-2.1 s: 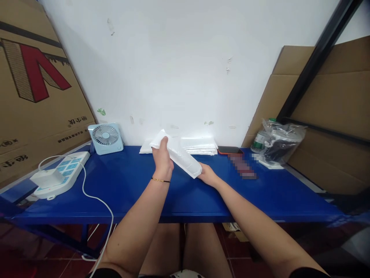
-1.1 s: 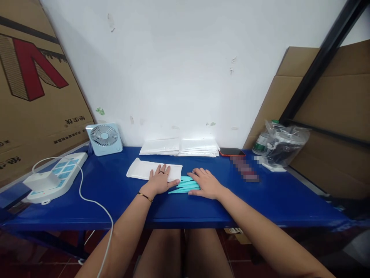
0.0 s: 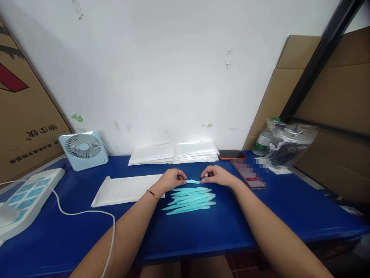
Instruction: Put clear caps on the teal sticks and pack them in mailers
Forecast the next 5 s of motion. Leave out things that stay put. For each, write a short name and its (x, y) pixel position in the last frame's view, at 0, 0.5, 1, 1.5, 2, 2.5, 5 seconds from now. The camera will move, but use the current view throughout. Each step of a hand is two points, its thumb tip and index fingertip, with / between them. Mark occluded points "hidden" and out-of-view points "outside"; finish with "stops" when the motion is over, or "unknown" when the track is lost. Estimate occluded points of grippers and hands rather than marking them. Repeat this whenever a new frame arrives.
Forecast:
left hand: (186, 182)/(185, 179) (189, 189)/(187, 190) (188, 190)/(186, 187) (185, 184)/(182, 184) (191, 193)/(189, 191) (184, 182)/(183, 185) (192, 198)/(189, 197)
right hand: (203, 181)/(203, 179) (202, 189)/(204, 187) (203, 186)/(205, 185) (205, 182)/(207, 183) (207, 193)/(207, 192) (207, 182)/(208, 183) unknown

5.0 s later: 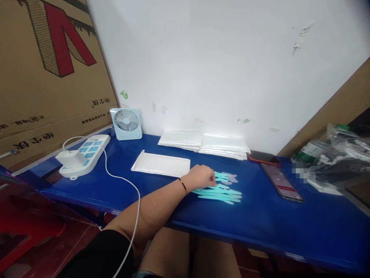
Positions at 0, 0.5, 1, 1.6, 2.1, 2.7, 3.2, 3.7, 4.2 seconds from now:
left hand: (215, 187)/(211, 185) (214, 189)/(210, 186) (213, 174)/(210, 175) (216, 179)/(212, 177) (211, 177)/(208, 178) (215, 185)/(211, 185) (216, 190)/(213, 189) (205, 173)/(202, 174) (214, 192)/(210, 190)

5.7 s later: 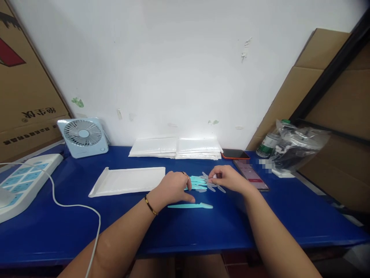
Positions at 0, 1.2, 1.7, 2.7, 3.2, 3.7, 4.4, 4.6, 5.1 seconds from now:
left hand: (194, 202)/(189, 191) (187, 169)/(184, 176) (186, 168)/(185, 170) (188, 173)/(184, 175) (186, 179)/(183, 181) (186, 172)/(183, 175) (182, 177)/(181, 179) (184, 177)/(182, 180) (186, 171)/(184, 172)
right hand: (209, 182)/(209, 180) (210, 165)/(208, 167) (208, 168)/(207, 168) (205, 173)/(205, 174) (207, 177)/(208, 177) (208, 172)/(205, 172) (206, 175)/(205, 176) (203, 177)/(203, 178) (205, 171)/(205, 173)

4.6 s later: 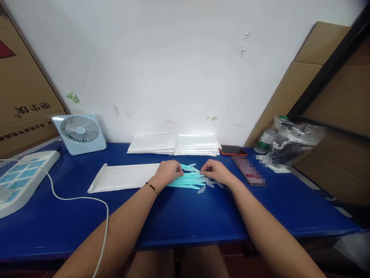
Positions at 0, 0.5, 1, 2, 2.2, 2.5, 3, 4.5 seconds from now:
left hand: (183, 173)/(181, 176) (184, 167)/(183, 168) (183, 174)/(180, 178) (185, 178)/(182, 179) (184, 177)/(181, 180) (184, 167)/(181, 169) (185, 167)/(182, 169) (185, 170)/(183, 175)
right hand: (202, 173)/(202, 174) (203, 167)/(203, 169) (212, 174)/(213, 175) (208, 177)/(207, 176) (208, 175)/(208, 175) (211, 161)/(210, 159) (205, 161)/(204, 163) (208, 169)/(205, 169)

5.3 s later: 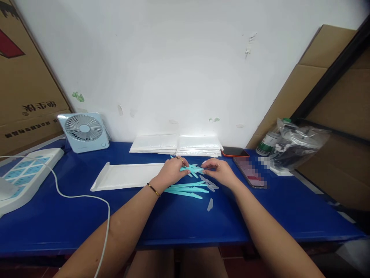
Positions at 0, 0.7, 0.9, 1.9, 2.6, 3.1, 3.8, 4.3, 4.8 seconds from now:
left hand: (190, 172)/(188, 168) (188, 183)/(186, 181) (186, 180)/(186, 181) (183, 176)/(182, 179) (186, 174)/(183, 177) (185, 169)/(181, 174) (185, 184)/(184, 184) (185, 178)/(184, 180) (188, 189)/(186, 187)
right hand: (204, 171)/(203, 169) (210, 180)/(209, 181) (211, 179)/(209, 181) (207, 181)/(207, 181) (207, 180)/(206, 179) (208, 177)/(207, 176) (216, 187)/(215, 184) (205, 181)/(204, 179) (217, 195)/(215, 189)

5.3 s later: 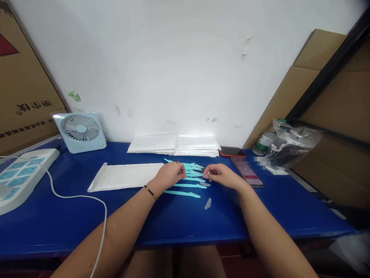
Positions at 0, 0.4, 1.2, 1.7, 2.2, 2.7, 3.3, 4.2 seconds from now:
teal stick: (182, 193) (182, 193) (182, 193) (183, 193) (184, 182) hidden hidden hidden
clear plastic cap: (208, 204) (208, 204) (208, 204) (208, 204) (203, 182) hidden hidden hidden
left hand: (185, 176)/(183, 177) (186, 173)/(185, 171) (182, 178)/(180, 179) (184, 196)/(181, 190) (181, 183)/(179, 182) (187, 180)/(185, 172) (188, 180)/(185, 175) (197, 176)/(195, 173)
right hand: (205, 176)/(205, 177) (202, 171)/(201, 171) (206, 183)/(207, 182) (210, 202)/(206, 195) (206, 185)/(209, 185) (200, 178)/(201, 174) (196, 183)/(193, 177) (204, 157)/(195, 150)

